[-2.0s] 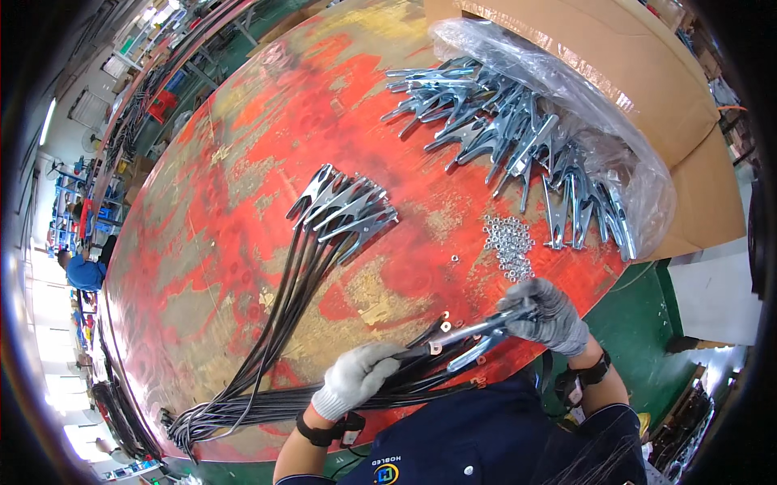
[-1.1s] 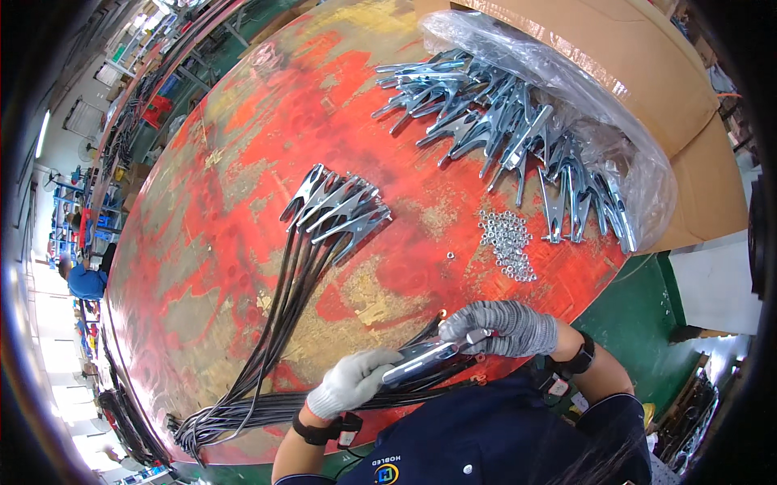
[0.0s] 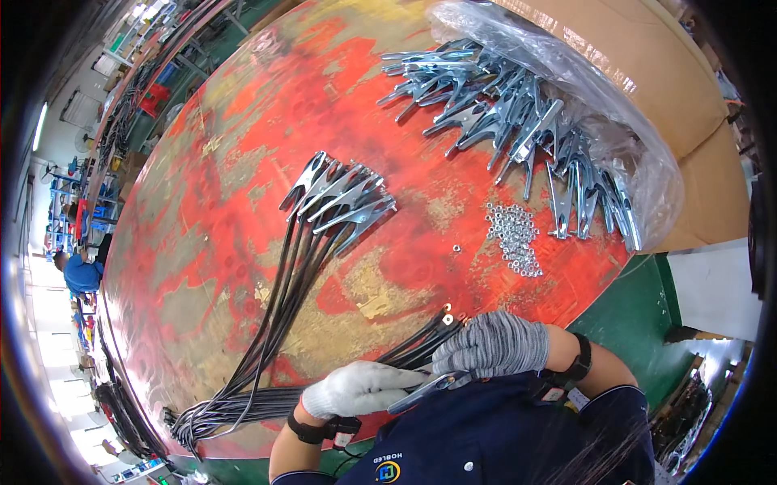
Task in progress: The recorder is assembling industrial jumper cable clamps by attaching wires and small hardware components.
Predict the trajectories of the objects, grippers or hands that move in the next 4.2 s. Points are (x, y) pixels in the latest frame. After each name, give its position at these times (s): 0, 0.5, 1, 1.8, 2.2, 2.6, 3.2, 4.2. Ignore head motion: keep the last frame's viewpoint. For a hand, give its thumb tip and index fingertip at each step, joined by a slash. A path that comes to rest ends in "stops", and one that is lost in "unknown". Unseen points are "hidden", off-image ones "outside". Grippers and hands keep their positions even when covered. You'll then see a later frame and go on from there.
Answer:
silver spring clamp: (430, 388) (424, 393) (478, 326) (435, 382) (433, 380) (427, 380) (431, 394) (411, 377)
black cable with copper lug: (296, 392) (299, 391) (266, 394) (293, 387) (298, 370) (303, 371) (308, 388) (304, 390)
left hand: (404, 403)/(427, 379) (402, 402)/(420, 382) (347, 408)/(367, 392) (399, 394)/(412, 373) (405, 386)/(416, 366) (411, 388)/(415, 370) (414, 396)/(414, 388) (399, 391)/(402, 374)
right hand: (458, 377)/(432, 367) (459, 395)/(438, 378) (518, 355)/(509, 334) (460, 377)/(442, 363) (453, 376)/(434, 358) (446, 379)/(431, 360) (448, 396)/(428, 379) (431, 382)/(414, 358)

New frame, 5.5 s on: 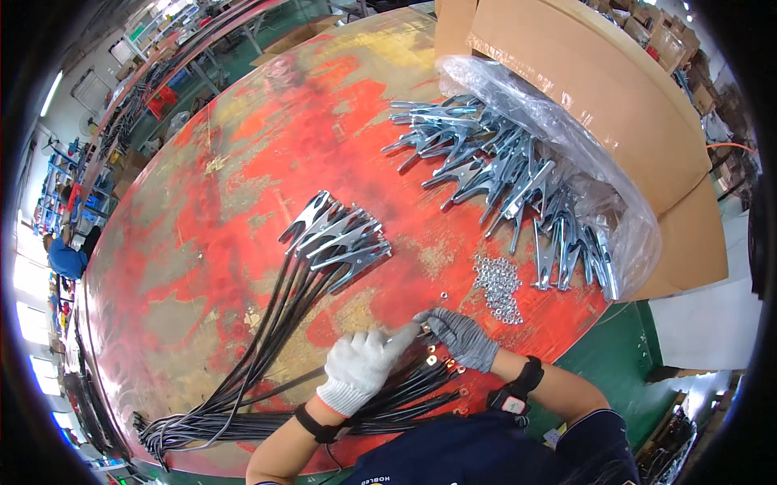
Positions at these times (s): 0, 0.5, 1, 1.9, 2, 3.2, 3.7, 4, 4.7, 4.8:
silver spring clamp: (403, 337) (409, 337) (407, 339) (407, 335) (406, 333) (361, 270) stops
silver spring clamp: (545, 259) (545, 259) (545, 259) (545, 259) (545, 259) hidden (565, 259) (553, 279) (538, 316) (540, 325)
black cable with copper lug: (295, 382) (300, 381) (301, 382) (293, 382) (292, 381) (268, 358) stops
black cable with copper lug: hidden hidden hidden hidden hidden hidden (277, 416) (278, 416) (294, 404) (295, 406)
small steel nut: (443, 296) (447, 295) (427, 327) (429, 326) (428, 325) hidden hidden hidden hidden hidden
left hand: (397, 349)/(410, 326) (399, 346)/(416, 328) (398, 347)/(413, 330) (397, 346)/(411, 328) (397, 346)/(410, 327) (386, 354)/(382, 322) (274, 415)/(278, 403) (275, 414)/(282, 405) (386, 378)/(387, 361) (379, 378)/(381, 362)
right hand: (428, 321)/(414, 323) (450, 302)/(453, 292) (436, 337)/(437, 322) (446, 350)/(444, 336) (444, 342)/(442, 330) (558, 288)/(564, 270) (596, 278)/(604, 263) (576, 294)/(585, 276) (561, 326)/(575, 287) (568, 328)/(569, 298)

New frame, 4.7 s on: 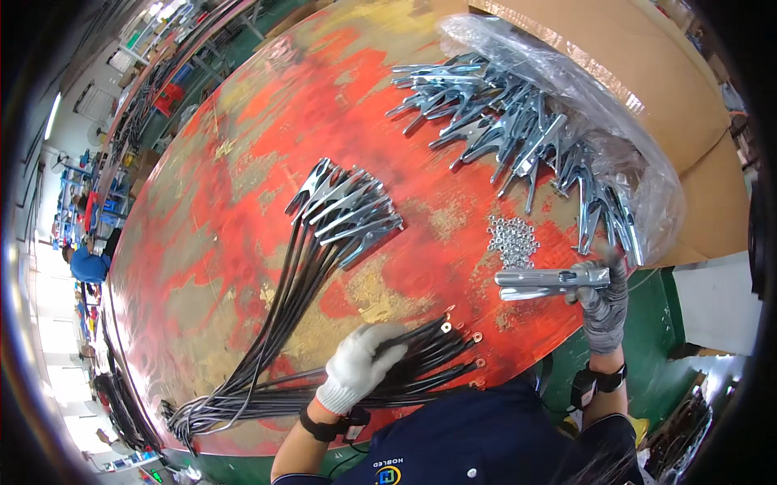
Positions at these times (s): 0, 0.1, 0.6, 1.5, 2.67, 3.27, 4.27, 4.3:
silver spring clamp: (554, 281) (556, 291) (455, 346) (418, 358) (435, 309) (433, 308) stops
black cable with copper lug: (306, 378) (306, 381) (302, 385) (303, 388) (320, 360) (314, 363) stops
left hand: (399, 349)/(400, 332) (392, 349)/(394, 333) (390, 366)/(397, 350) (385, 380)/(396, 359) (413, 323)/(437, 300) (420, 323)/(438, 301) stops
right hand: (581, 294)/(596, 251) (588, 296)/(589, 263) (484, 351)/(473, 333) (446, 355)/(430, 333) (471, 301)/(462, 289) (510, 294)/(512, 280) (458, 306)/(461, 293) (459, 307)/(460, 293)

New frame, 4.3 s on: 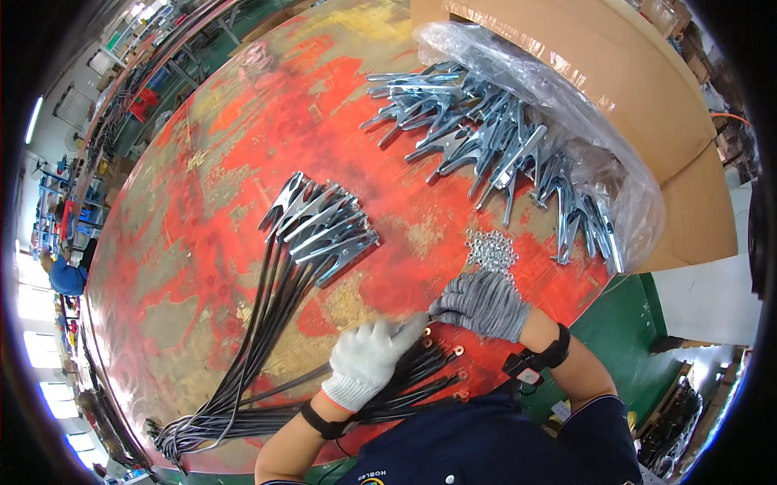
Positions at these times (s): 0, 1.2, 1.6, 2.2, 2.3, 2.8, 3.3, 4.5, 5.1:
silver spring clamp: (408, 329) (407, 328) (408, 328) (412, 326) (412, 325) (389, 294) (352, 244) (344, 258) (344, 258)
silver spring clamp: hidden hidden hidden hidden hidden hidden hidden (617, 219) (532, 296)
black cable with copper lug: (295, 383) (295, 382) (295, 382) (296, 383) (295, 381) (276, 377) hidden (262, 356) (262, 356)
left hand: (401, 339)/(421, 317) (400, 340)/(419, 317) (398, 340)/(419, 316) (400, 338)/(418, 317) (400, 338)/(416, 317) (378, 301)/(399, 282) (346, 271)/(338, 227) (306, 403)/(309, 394) (384, 370)/(379, 349)
right hand: (438, 322)/(439, 308) (436, 323)/(440, 308) (433, 329)/(435, 308) (459, 343)/(449, 319) (450, 343)/(442, 319) (471, 327)/(460, 319) (571, 265)/(572, 249) (623, 229)/(619, 206) (541, 300)/(546, 239)

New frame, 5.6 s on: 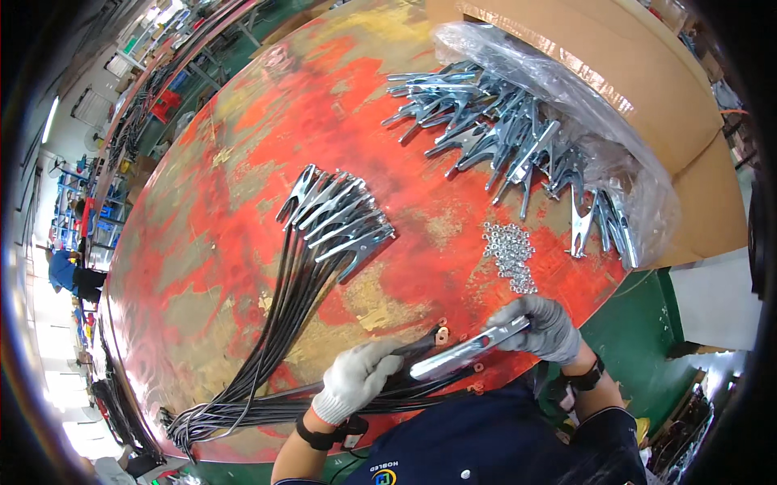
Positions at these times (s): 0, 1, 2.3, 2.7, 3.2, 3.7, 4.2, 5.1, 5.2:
silver spring clamp: (471, 349) (441, 369) (419, 374) (415, 373) (415, 371) (409, 360) (426, 324) (434, 330) (437, 328)
black cable with copper lug: (303, 389) (305, 386) (309, 392) (312, 392) (312, 390) (308, 387) (317, 372) stops
small steel nut: hidden hidden hidden hidden hidden hidden hidden (492, 296) (467, 319)
left hand: (395, 360)/(399, 344) (408, 384)/(408, 370) (401, 385)/(403, 378) (404, 382)/(405, 376) (406, 385)/(404, 376) (397, 373)/(397, 363) (420, 335)/(440, 308) (428, 345)/(447, 322) (429, 345)/(446, 324)
right hand: (500, 349)/(495, 319) (459, 368)/(460, 338) (451, 356)/(430, 343) (446, 339)/(429, 340) (443, 336)/(420, 333) (443, 325)/(425, 330) (447, 302)/(435, 303) (492, 301)/(497, 291) (474, 324)/(476, 311)

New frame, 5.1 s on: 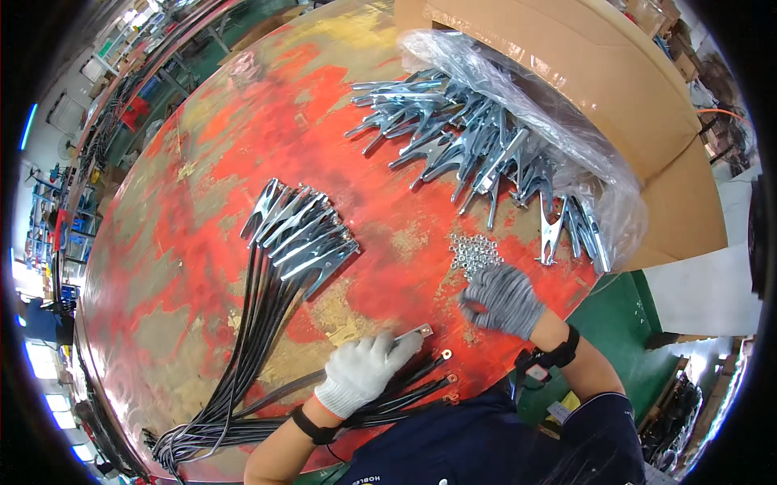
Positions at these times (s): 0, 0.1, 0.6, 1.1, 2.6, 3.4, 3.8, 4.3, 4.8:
silver spring clamp: (406, 341) (408, 339) (402, 336) hidden (344, 258) (341, 276) stops
silver spring clamp: (550, 234) (550, 234) (550, 234) (550, 234) hidden (520, 296) (528, 311) (472, 368) (418, 391)
black cable with copper lug: (289, 388) (291, 387) (280, 387) hidden (250, 368) (258, 364) stops
small steel nut: (463, 304) (437, 328) hidden hidden hidden hidden hidden hidden hidden
left hand: (400, 356)/(417, 332) (401, 356)/(417, 335) (395, 354)/(412, 329) (399, 341)/(405, 316) (368, 298)/(352, 247) (261, 419)/(265, 413) (384, 398)/(386, 382) (373, 380)/(375, 360) (379, 398)/(388, 383)
right hand: (463, 310)/(467, 299) (445, 333)/(447, 320) (427, 332)/(433, 320) (437, 326)/(425, 315) (578, 251)/(584, 224) (537, 311)/(554, 300) (541, 314)/(568, 280) (492, 378)/(485, 348) (434, 392)/(421, 372)

